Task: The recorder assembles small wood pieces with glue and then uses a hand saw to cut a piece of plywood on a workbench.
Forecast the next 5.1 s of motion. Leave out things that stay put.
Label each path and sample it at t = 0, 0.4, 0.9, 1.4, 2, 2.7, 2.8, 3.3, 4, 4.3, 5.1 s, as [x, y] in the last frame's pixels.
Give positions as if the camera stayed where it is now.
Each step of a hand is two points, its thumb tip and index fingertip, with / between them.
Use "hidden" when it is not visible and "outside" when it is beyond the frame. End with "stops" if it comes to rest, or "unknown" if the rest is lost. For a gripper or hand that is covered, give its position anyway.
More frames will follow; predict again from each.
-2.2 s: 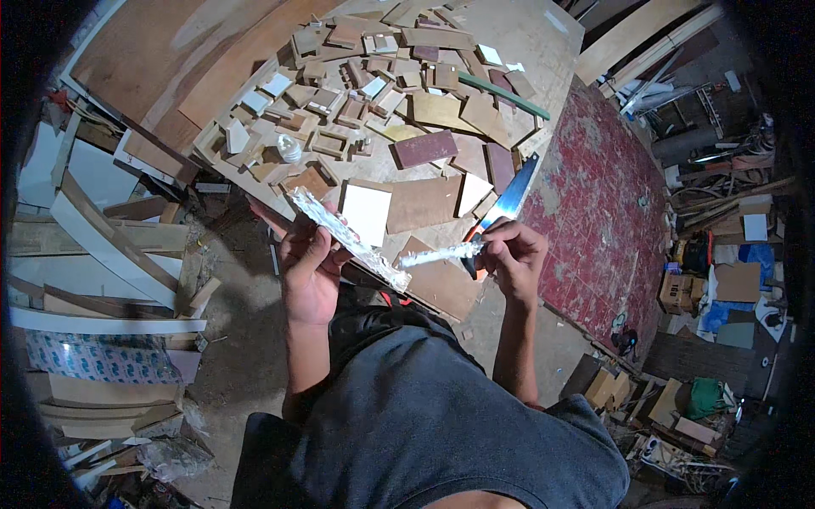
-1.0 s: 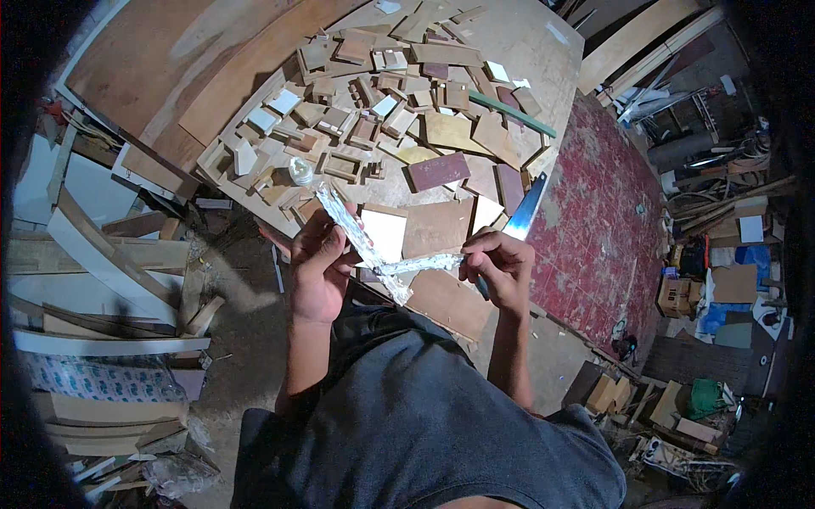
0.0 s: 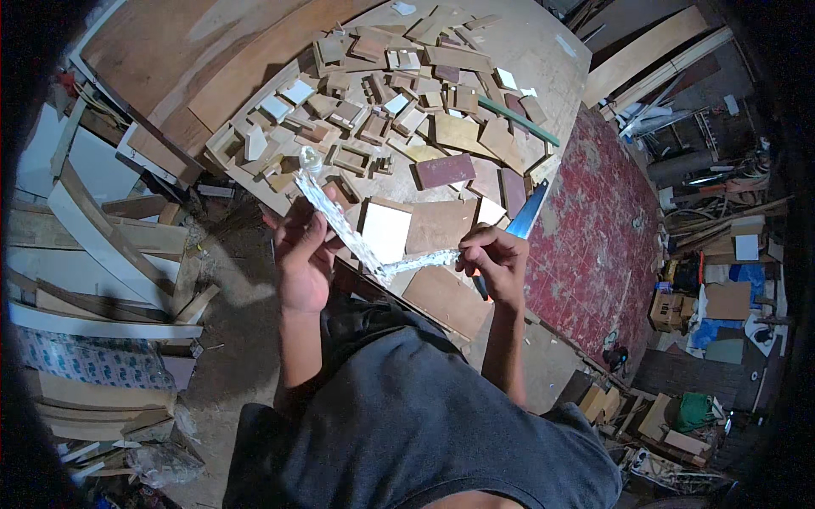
narrow wood strip with one glue-coated side: [343, 229] [345, 228] [354, 249] [328, 245] [337, 237] [359, 255] [358, 259] [316, 250] [313, 253] [325, 256] [325, 247]
glue-covered applicator stick: [422, 261] [429, 265] [438, 295] [421, 297] [415, 286] [443, 303] [446, 307] [424, 293] [418, 269] [437, 269] [423, 264]
left hand: [314, 218]/[318, 191] [319, 216]/[327, 188] [326, 231]/[337, 201] [297, 226]/[312, 201] [308, 218]/[327, 200] [333, 243]/[341, 219] [332, 247]/[339, 222] [285, 246]/[286, 220] [291, 267]/[276, 239] [301, 270]/[282, 240] [306, 261]/[289, 236]
right hand: [467, 248]/[464, 246] [478, 254]/[473, 251] [483, 277]/[478, 276] [469, 275]/[461, 272] [462, 291]/[464, 284] [488, 302]/[489, 294] [493, 302]/[494, 294] [471, 291]/[473, 284] [460, 293]/[471, 293] [473, 292]/[481, 293] [453, 296]/[468, 297]

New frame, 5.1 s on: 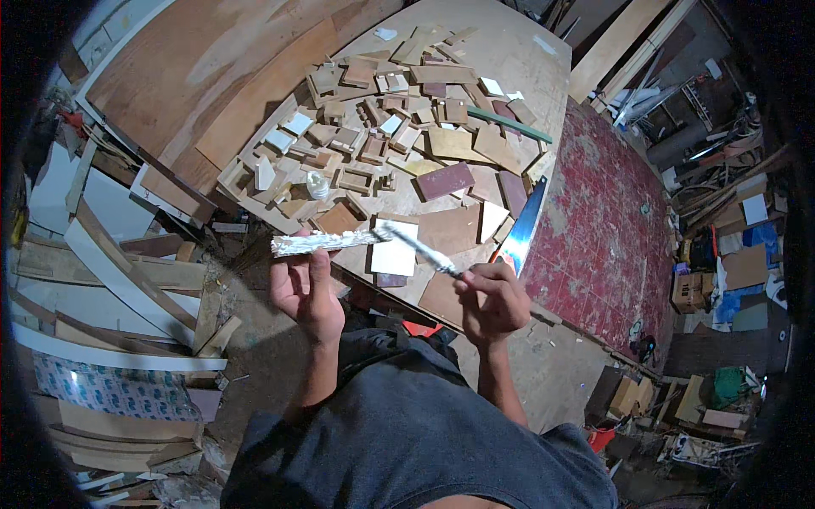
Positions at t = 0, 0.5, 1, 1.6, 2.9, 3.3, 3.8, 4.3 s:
narrow wood strip with one glue-coated side: [331, 241] [334, 223] [347, 217] [339, 225] [344, 219] [349, 215] [336, 217] [326, 197]
glue-covered applicator stick: [422, 249] [410, 243] [426, 234] [413, 237] [420, 238] [370, 247] [358, 268] [335, 248]
left hand: [315, 253]/[299, 234] [322, 236]/[308, 216] [336, 229]/[322, 209] [329, 237]/[314, 217] [332, 233]/[320, 211] [337, 236]/[329, 221] [326, 239]/[311, 226] [314, 212]/[304, 204]
right hand: [454, 277]/[467, 274] [443, 271]/[451, 266] [457, 263]/[466, 258] [447, 266]/[456, 262] [447, 271]/[457, 270] [410, 287]/[421, 280] [400, 310]/[411, 300] [383, 293]/[392, 279]

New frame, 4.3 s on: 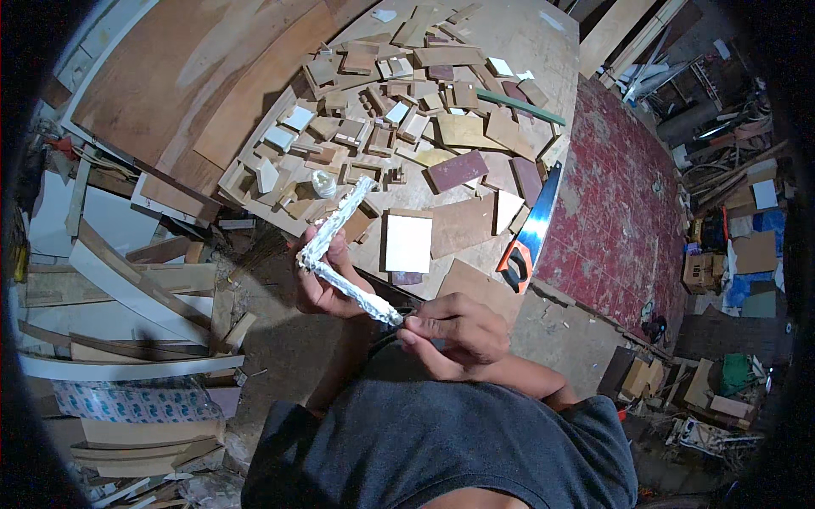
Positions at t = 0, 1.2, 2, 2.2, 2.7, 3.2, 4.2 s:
narrow wood strip with one glue-coated side: [336, 221] [360, 268] [296, 279] [291, 303] [342, 278] [389, 248] [384, 242]
glue-covered applicator stick: [353, 290] [400, 209] [344, 170] [326, 175] [319, 181] stops
left hand: [325, 241]/[312, 230] [343, 242]/[369, 230] [285, 273]/[291, 264] [278, 300]/[277, 292] [340, 270]/[338, 265] [393, 243]/[387, 239] [390, 237]/[384, 232]
right hand: [408, 334]/[417, 322] [458, 182]/[456, 183] [364, 171]/[369, 171] [333, 175]/[339, 173] [376, 166]/[385, 153] [450, 265]/[453, 268] [443, 271]/[446, 276]

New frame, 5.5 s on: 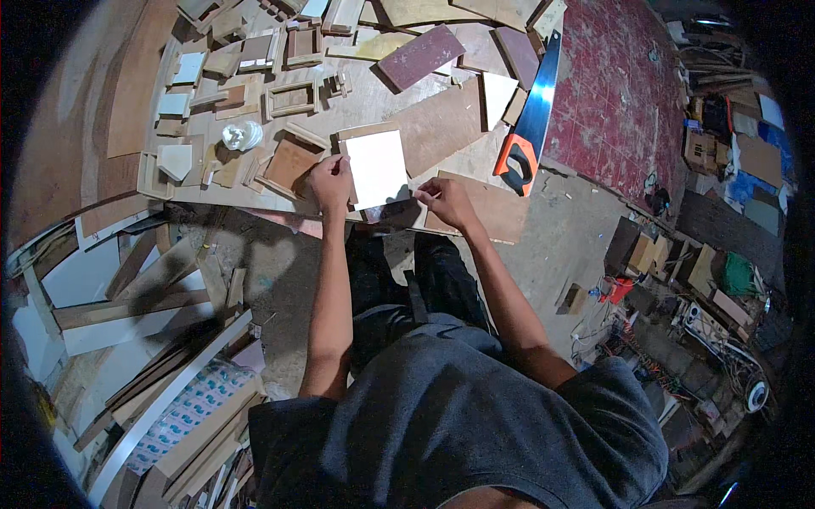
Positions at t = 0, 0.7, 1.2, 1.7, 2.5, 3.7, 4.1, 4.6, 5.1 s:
narrow wood strip with one glue-coated side: [348, 172] [349, 172] [352, 174] [356, 184] [395, 239] [414, 263] [438, 269] [439, 278] [442, 267]
white rectangular panel with wood trim: [377, 167] [375, 166] [378, 169] [385, 178] [443, 228] [462, 237] [473, 240] [478, 233] [480, 232]
left hand: [349, 160]/[342, 155] [344, 162]/[340, 154] [346, 163]/[341, 154] [351, 174]/[347, 163] [388, 219]/[376, 209] [419, 274]/[409, 251] [429, 298]/[469, 288] [436, 316]/[464, 311] [434, 311]/[463, 304]
right hand: [418, 194]/[423, 192] [403, 180]/[404, 162] [406, 178]/[408, 164] [417, 188]/[416, 178] [487, 251]/[486, 231] [510, 270]/[508, 247] [519, 270]/[518, 246] [525, 268]/[525, 244] unknown

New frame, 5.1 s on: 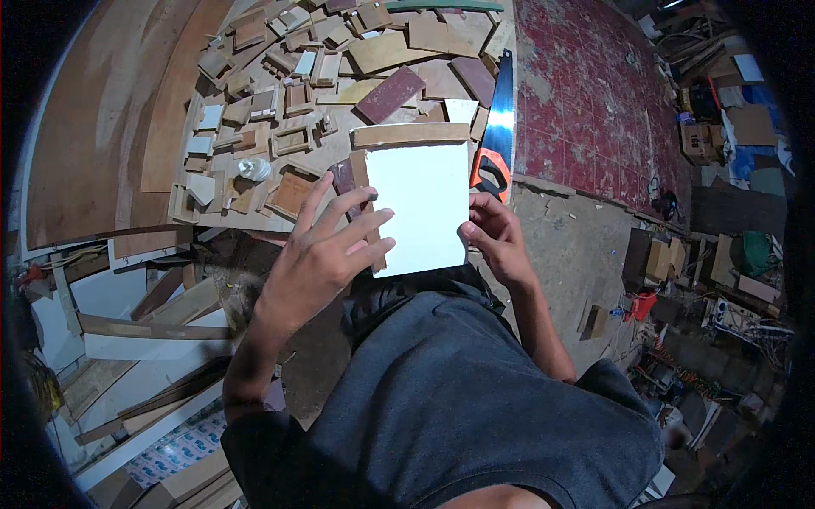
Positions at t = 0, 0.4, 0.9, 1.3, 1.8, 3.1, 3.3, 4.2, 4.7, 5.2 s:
narrow wood strip with one glue-coated side: [367, 211] [367, 208] [361, 211] [359, 211] [358, 197] [363, 214] [361, 218] [352, 237] [350, 238] [357, 259]
white rectangular panel with wood trim: [416, 202] [417, 200] [410, 201] [408, 201] [414, 197] [416, 203] [415, 207] [413, 229] [411, 236] [413, 243]
left hand: [368, 251]/[389, 242] [353, 225]/[361, 196] [356, 189]/[334, 158] [354, 184]/[334, 158] [370, 190]/[340, 158] [359, 196]/[342, 177] [356, 199]/[340, 179] [366, 232]/[335, 209] [361, 230]/[341, 227] [351, 237]/[336, 231]

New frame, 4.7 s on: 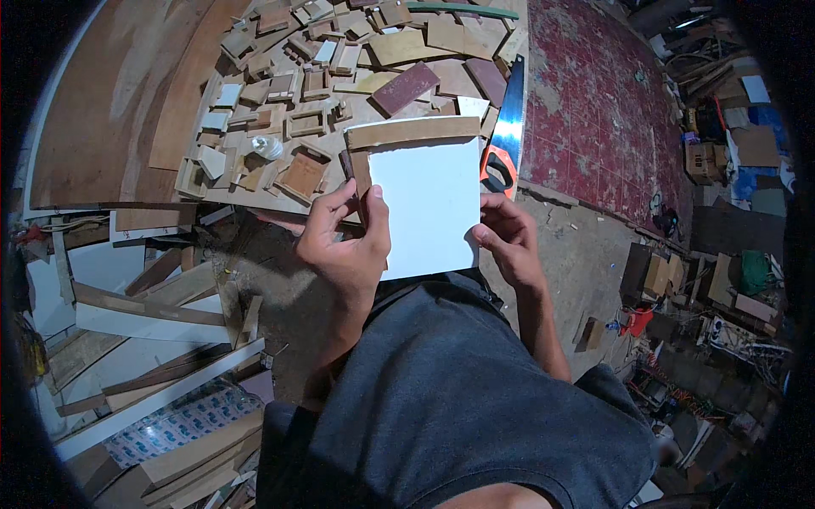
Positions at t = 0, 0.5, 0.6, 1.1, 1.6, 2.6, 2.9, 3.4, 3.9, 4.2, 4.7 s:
narrow wood strip with one glue-coated side: [365, 197] [371, 218] [369, 217] [369, 202] [370, 189] [374, 188] [379, 187] [374, 189] [377, 190] [376, 203] [379, 212]
white rectangular panel with wood trim: [424, 202] [426, 210] [425, 208] [424, 195] [425, 183] [428, 181] [429, 182] [428, 183] [431, 182] [429, 190] [429, 197]
left hand: [378, 189]/[357, 186] [368, 194]/[352, 190] [362, 196]/[347, 188] [366, 185]/[352, 167] [367, 170]/[353, 153] [372, 169]/[356, 151] [374, 169]/[360, 151] [371, 174]/[357, 154] [374, 174]/[360, 156] [366, 165]/[369, 157] [369, 173]/[373, 173]
right hand: [475, 229]/[471, 206] [476, 236]/[472, 211] [477, 235]/[473, 211] [475, 223]/[470, 198] [476, 211]/[471, 188] [480, 208]/[475, 185] [481, 206]/[477, 186] [481, 209]/[474, 186] [483, 209]/[478, 186] [481, 211]/[473, 190] [478, 208]/[470, 192]

